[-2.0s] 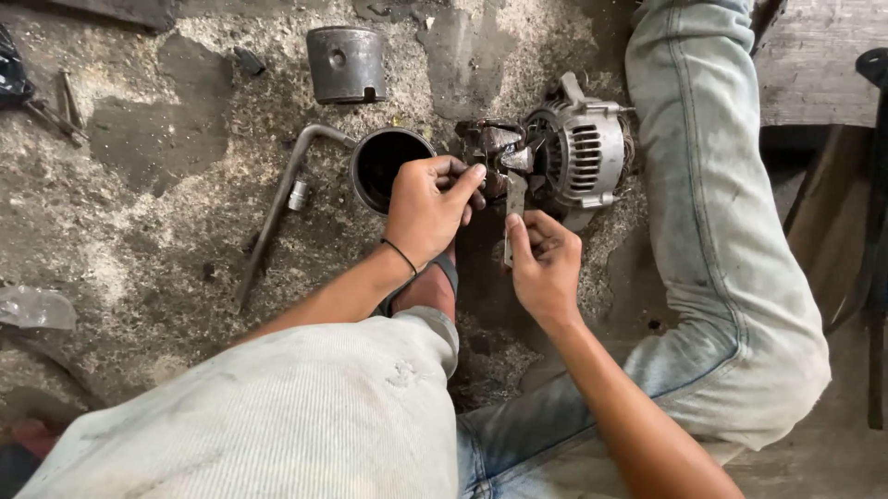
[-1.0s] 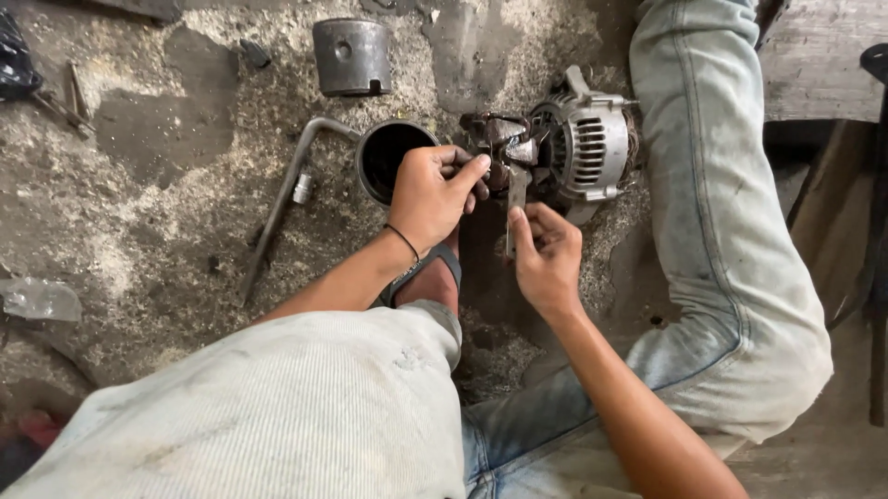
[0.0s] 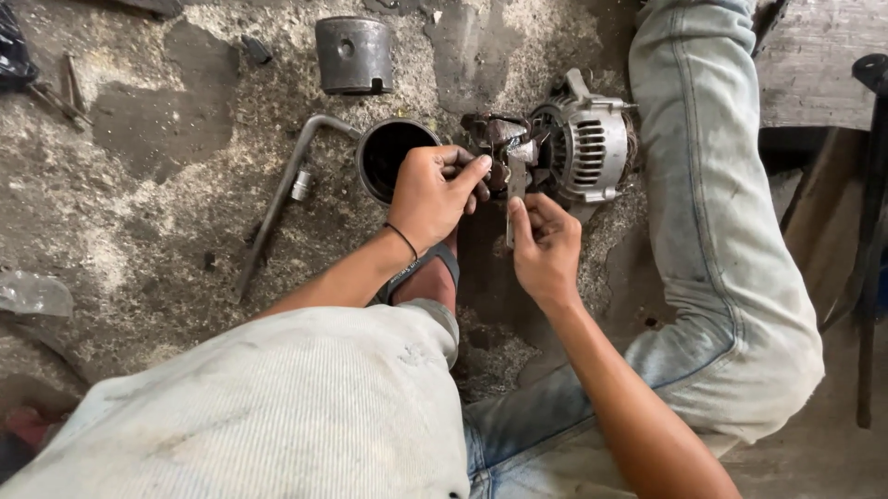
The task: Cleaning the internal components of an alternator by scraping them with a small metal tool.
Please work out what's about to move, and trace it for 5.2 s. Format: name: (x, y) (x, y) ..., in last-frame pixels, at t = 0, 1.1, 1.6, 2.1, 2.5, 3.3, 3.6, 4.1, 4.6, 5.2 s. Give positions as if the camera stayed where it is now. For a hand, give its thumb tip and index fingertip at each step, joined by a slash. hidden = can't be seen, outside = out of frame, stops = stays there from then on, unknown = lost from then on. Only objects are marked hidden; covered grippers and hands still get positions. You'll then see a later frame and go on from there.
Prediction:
flat metal scraper blade: (516, 193) (516, 185) (550, 179) (551, 174) (536, 181) (537, 183) (544, 182) (546, 181) (532, 181) (540, 181)
left hand: (483, 162)/(486, 178) (484, 158)/(484, 176) (485, 151)/(458, 163) (505, 165)/(502, 154) (501, 158)/(493, 154) (433, 109)/(418, 114) (410, 105)/(384, 69) (476, 149)/(469, 141) (472, 148)/(464, 139) (461, 152)/(447, 140)
right hand: (520, 200)/(507, 219) (518, 198)/(507, 214) (553, 188)/(539, 206) (551, 184)/(540, 194) (538, 188)/(527, 203) (539, 192)/(526, 204) (545, 191)/(531, 208) (547, 189)/(532, 204) (534, 189)/(522, 197) (528, 198)/(528, 195)

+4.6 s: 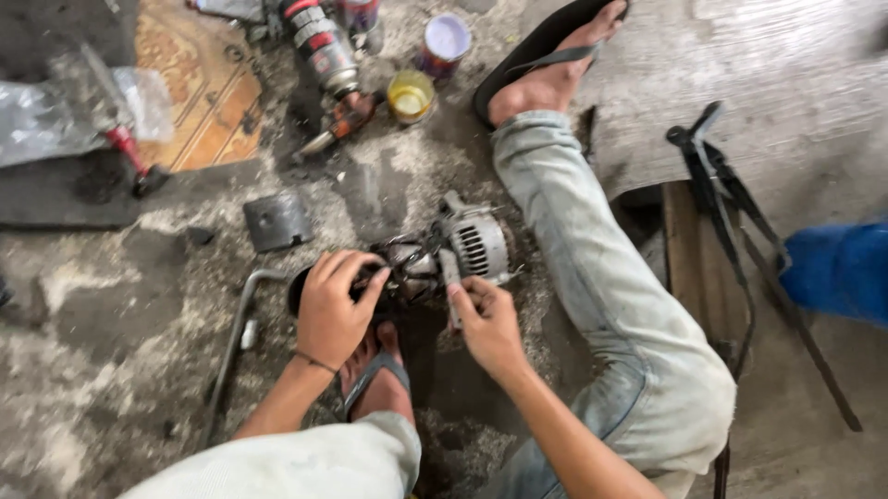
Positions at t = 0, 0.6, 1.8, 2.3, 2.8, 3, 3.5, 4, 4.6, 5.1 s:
claw-pole alternator rotor: (411, 268) (411, 269) (416, 268) (417, 265) (419, 263) (417, 264) (420, 262) (420, 262) (426, 256) (428, 255)
left hand: (387, 270)/(381, 263) (382, 274)/(370, 266) (399, 281)/(381, 261) (398, 281)/(381, 253) (403, 287)/(388, 261) (402, 289)/(392, 271) (401, 279)/(393, 265) (410, 285)/(398, 262) stops
right hand: (454, 287)/(448, 296) (446, 297)/(446, 294) (445, 296)/(444, 305) (449, 294)/(446, 299) (452, 295)/(450, 297) (450, 295)/(448, 298) (450, 295)/(445, 302) (463, 284)/(459, 291) stops

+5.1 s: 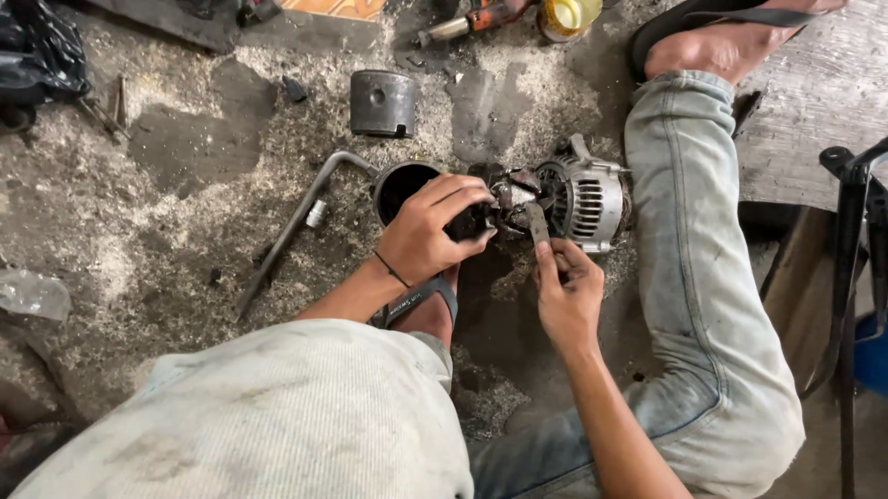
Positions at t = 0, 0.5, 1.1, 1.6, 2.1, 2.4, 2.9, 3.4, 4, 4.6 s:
flat metal scraper blade: (541, 236) (533, 213) (529, 228) (529, 212) (525, 223) (522, 219) (520, 208) (515, 210) (508, 208) (580, 231)
right hand: (544, 246)/(532, 256) (539, 232)/(522, 242) (531, 241)/(515, 250) (533, 226)/(517, 240) (528, 235)/(512, 251) (525, 233)/(510, 249) (527, 222)/(514, 234) (523, 221)/(514, 235) (513, 220)/(511, 230) (589, 242)/(573, 266)

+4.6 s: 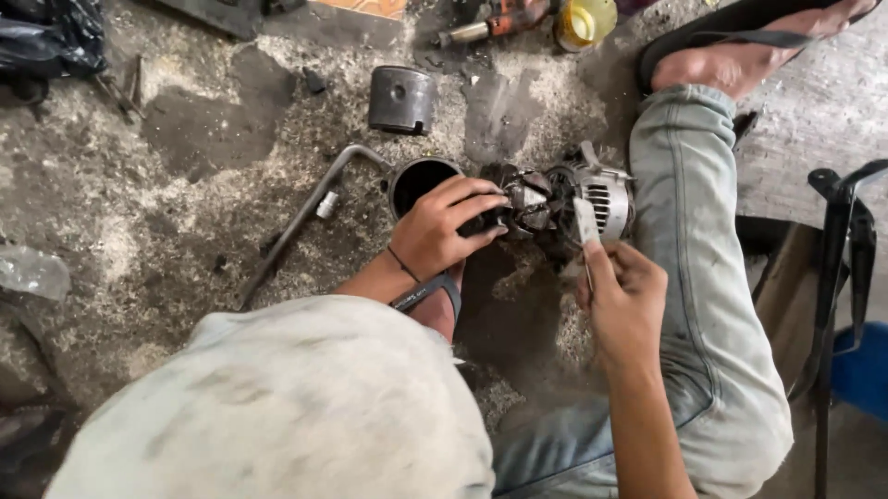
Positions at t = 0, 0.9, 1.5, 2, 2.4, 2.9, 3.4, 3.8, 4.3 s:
flat metal scraper blade: (588, 233) (569, 255) (568, 253) (570, 254) (574, 250) (569, 246) (566, 246) stops
left hand: (504, 226)/(508, 198) (514, 197)/(511, 192) (506, 169)/(492, 171) (502, 180)/(495, 151) (506, 212)/(510, 203) (510, 224)/(506, 197) (520, 231)/(521, 183) (511, 229)/(519, 186) (505, 224)/(517, 184)
right hand: (596, 243)/(580, 266) (573, 265)/(562, 282) (572, 264)/(562, 282) (575, 263)/(564, 281) (580, 261)/(567, 279) (573, 258)/(560, 272) (569, 257)/(558, 267) (568, 252)/(553, 265) (565, 257)/(552, 273)

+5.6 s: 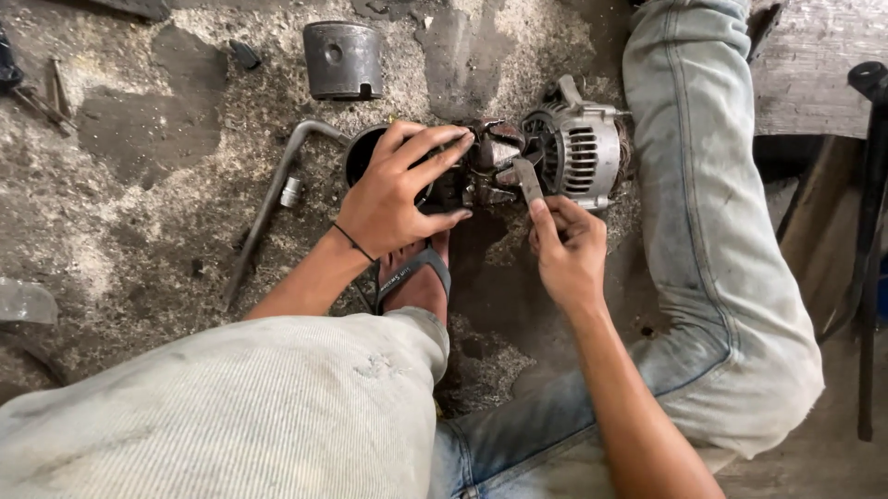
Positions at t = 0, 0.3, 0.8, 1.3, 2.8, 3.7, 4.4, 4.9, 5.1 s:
flat metal scraper blade: (531, 190) (530, 192) (547, 200) (538, 192) (547, 206) (531, 186) (530, 179) stops
left hand: (469, 207)/(476, 142) (470, 203)/(476, 139) (470, 204)/(475, 138) (471, 208)/(475, 142) (471, 203)/(474, 140) (476, 198)/(467, 128) stops
right hand: (537, 203)/(526, 217) (539, 208)/(524, 220) (554, 214)/(539, 228) (546, 206)/(533, 222) (556, 220)/(541, 235) (532, 198)/(517, 212) (527, 196)/(519, 210) stops

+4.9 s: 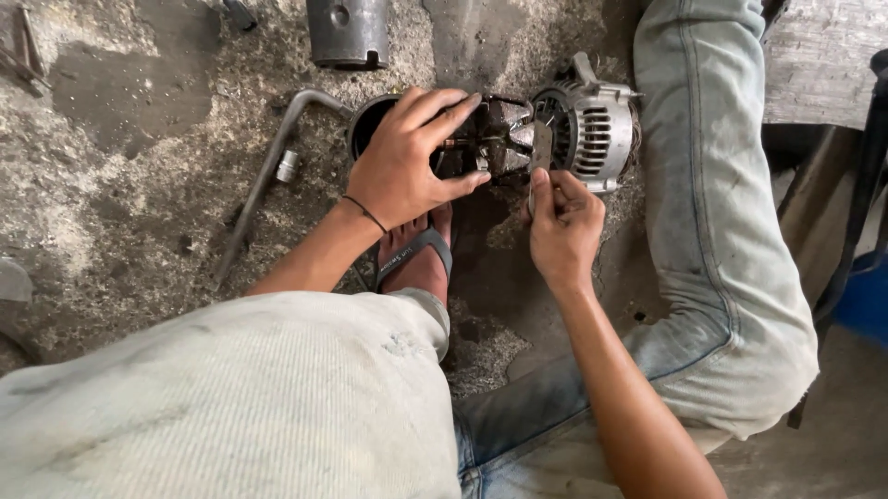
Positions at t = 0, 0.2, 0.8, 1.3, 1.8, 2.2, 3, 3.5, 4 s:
flat metal scraper blade: (541, 158) (542, 156) (539, 152) (537, 150) (534, 144) (531, 145) (523, 153) (565, 138) (553, 173)
left hand: (481, 174)/(478, 98) (481, 175)/(476, 98) (484, 172)/(475, 96) (483, 173)/(473, 95) (485, 173)/(479, 96) (483, 172)/(477, 92) (484, 173)/(474, 96) (486, 177)/(486, 95) (489, 174)/(497, 94)
right hand: (536, 176)/(527, 195) (536, 173)/(527, 195) (536, 168)/(526, 194) (530, 169)/(522, 197) (531, 159)/(518, 195) (527, 159)/(514, 195) (519, 167)/(505, 200) (572, 153)/(550, 180) (562, 183)/(558, 199)

